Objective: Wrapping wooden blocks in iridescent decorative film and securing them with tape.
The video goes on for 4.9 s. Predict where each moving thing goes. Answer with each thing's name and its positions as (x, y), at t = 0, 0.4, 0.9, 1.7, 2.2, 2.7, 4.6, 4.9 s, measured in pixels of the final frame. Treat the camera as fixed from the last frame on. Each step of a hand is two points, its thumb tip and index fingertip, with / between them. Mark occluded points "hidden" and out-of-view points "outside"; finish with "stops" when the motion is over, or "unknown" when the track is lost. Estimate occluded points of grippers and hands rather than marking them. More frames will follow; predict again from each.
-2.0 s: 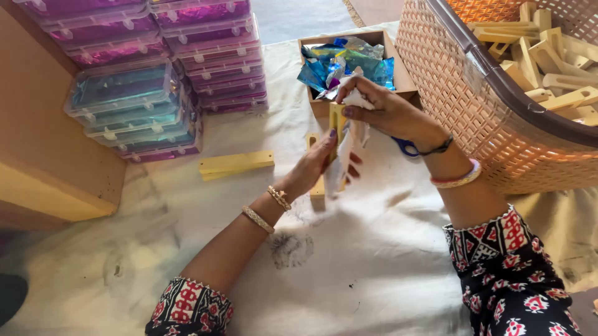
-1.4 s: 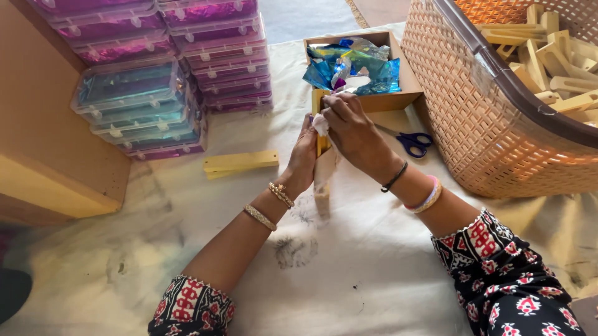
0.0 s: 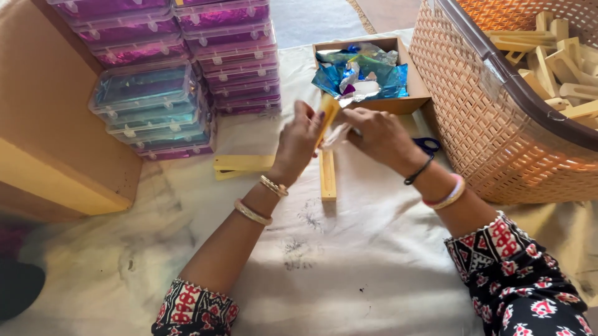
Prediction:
slotted wooden block: (326, 119) (251, 163) (251, 163) (254, 164) (263, 165) (262, 166) (219, 175) (219, 175)
slotted wooden block: (328, 173) (332, 169) (343, 155) (318, 158) (272, 131) (259, 130) stops
pale wiping cloth: (336, 136) (384, 140) stops
left hand: (323, 111)/(314, 117) (337, 165)/(328, 144) (323, 162)/(333, 140) (235, 182)/(236, 158) (244, 155)/(242, 155) (248, 158)/(245, 147) (323, 91)/(314, 73) (310, 89)/(312, 76)
right hand: (345, 135)/(343, 122) (349, 144)/(331, 127) (344, 166)/(341, 148) (346, 162)/(341, 142) (297, 136)/(303, 120) (299, 151)/(305, 135) (295, 302)/(278, 305) (329, 69)/(331, 70)

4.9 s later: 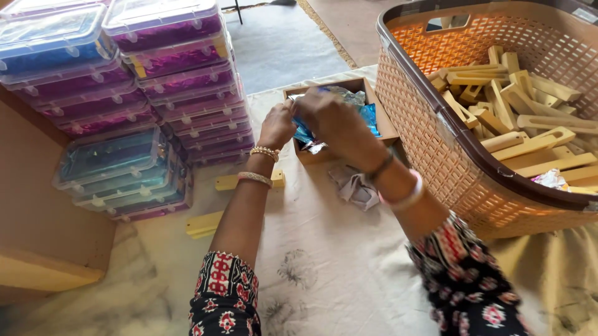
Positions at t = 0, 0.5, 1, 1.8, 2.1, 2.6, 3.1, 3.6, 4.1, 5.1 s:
blue iridescent film sheet: (360, 114) (330, 111) (321, 109) (314, 107) (312, 107) (307, 112) (308, 113) (315, 110) (320, 106) (314, 107)
left hand: (292, 123)/(292, 110) (300, 121)/(299, 115) (301, 115)/(299, 110) (307, 128)/(296, 120) (308, 128)/(295, 122) (302, 115)/(294, 113) (301, 112)/(295, 116) (312, 118)/(312, 111) (318, 123)/(316, 117) (324, 119)/(309, 127)
right hand: (302, 111)/(305, 111) (323, 135)/(323, 118) (317, 131)/(327, 113) (319, 99)/(321, 93) (322, 104)/(311, 89) (315, 118)/(310, 111) (316, 109)/(318, 100) (318, 105)/(323, 82) (328, 115)/(324, 76) (319, 90)/(323, 88)

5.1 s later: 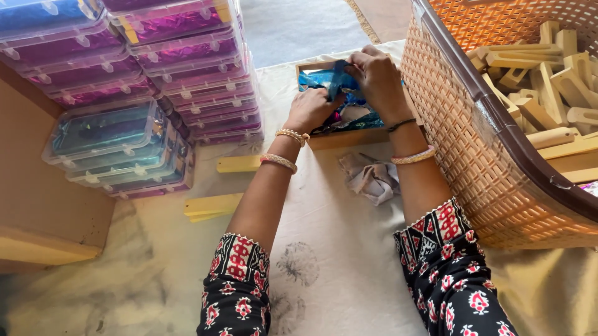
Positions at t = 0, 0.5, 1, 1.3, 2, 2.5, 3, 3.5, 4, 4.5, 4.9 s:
blue iridescent film sheet: (336, 84) (344, 78) (334, 84) (337, 85) (348, 91) (338, 84) (331, 87) (335, 82) (337, 74) (358, 74) (368, 72)
left hand: (346, 97)/(328, 106) (335, 86)/(332, 98) (321, 106)/(338, 97) (319, 107)/(338, 98) (350, 120)/(333, 75) (355, 118)/(368, 98) (362, 110)/(367, 102) (371, 124)/(382, 110) (370, 130)/(379, 115) (333, 110)/(328, 113) (317, 116)/(320, 109)
right hand: (345, 64)/(350, 62) (347, 123)/(342, 109) (353, 116)/(349, 109) (354, 107)/(349, 81) (354, 61)/(353, 56) (363, 57)/(361, 52) (364, 56)/(359, 51) (359, 40)/(364, 40) (387, 21)/(389, 22) (416, 1)/(419, 7) (425, 0)/(430, 11)

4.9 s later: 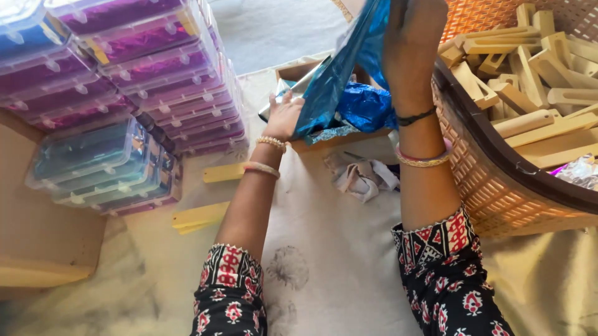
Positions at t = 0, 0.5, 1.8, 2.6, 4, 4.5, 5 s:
blue iridescent film sheet: (346, 70) (368, 97) (335, 209) (432, 142) (377, 141) (381, 147) (369, 144)
left hand: (307, 116)/(310, 109) (320, 114)/(327, 107) (342, 91)/(343, 91) (363, 80)/(369, 76) (333, 122)/(326, 96) (318, 101)/(321, 84) (309, 93)/(308, 75)
right hand: outside/(401, 4) (518, 7)/outside (196, 330)/(224, 297) (395, 90)/(398, 82) (342, 85)/(360, 79) (357, 76)/(351, 85) (334, 93)/(340, 94)

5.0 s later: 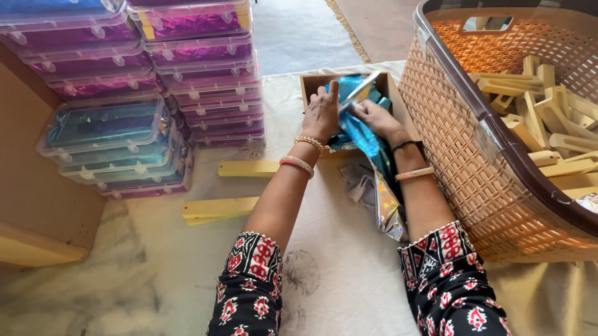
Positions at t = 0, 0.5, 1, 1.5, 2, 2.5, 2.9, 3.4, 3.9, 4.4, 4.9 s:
blue iridescent film sheet: (377, 159) (369, 146) (353, 196) (311, 209) (286, 284) (291, 284) (293, 271) (291, 265) (319, 253) (339, 252) (322, 241)
left hand: (331, 103)/(333, 86) (335, 80)/(329, 75) (310, 156)/(296, 124) (252, 179)/(237, 155) (274, 222)/(270, 207) (321, 271)/(320, 233) (316, 243)/(305, 207) (318, 252)/(308, 207) (300, 230)/(300, 215) (297, 245)/(296, 203) (258, 193)/(258, 190)
right hand: (352, 107)/(354, 109) (356, 80)/(364, 81) (316, 148)/(317, 121) (325, 151)/(325, 147) (316, 180)/(314, 179) (324, 184)/(337, 177) (335, 209)/(338, 196) (332, 218)/(343, 175) (346, 206)/(351, 173) (358, 195)/(369, 162) (360, 194)/(373, 158)

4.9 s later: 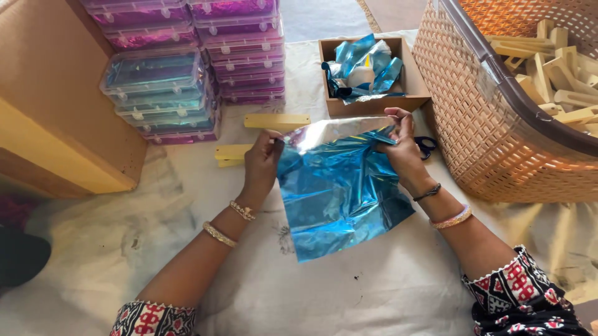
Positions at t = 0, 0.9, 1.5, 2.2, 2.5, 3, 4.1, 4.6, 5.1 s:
blue iridescent film sheet: (338, 187) (337, 182) (325, 193) (326, 201) (353, 221) (365, 214) (342, 186) (350, 193) (356, 193)
left hand: (282, 141)/(282, 138) (266, 143)/(271, 133) (263, 157)/(266, 156) (263, 168)/(269, 168) (293, 169)/(294, 164) (342, 225)/(351, 194) (303, 173)/(310, 164) (319, 198)/(323, 192) (323, 209)/(327, 198)
right hand: (374, 147)/(387, 111) (368, 144)/(367, 134) (380, 159)/(370, 158) (383, 163)/(370, 166) (382, 167)/(367, 171) (379, 161)/(369, 160) (376, 153)/(362, 149) (380, 149)/(367, 147) (383, 154)/(378, 144)

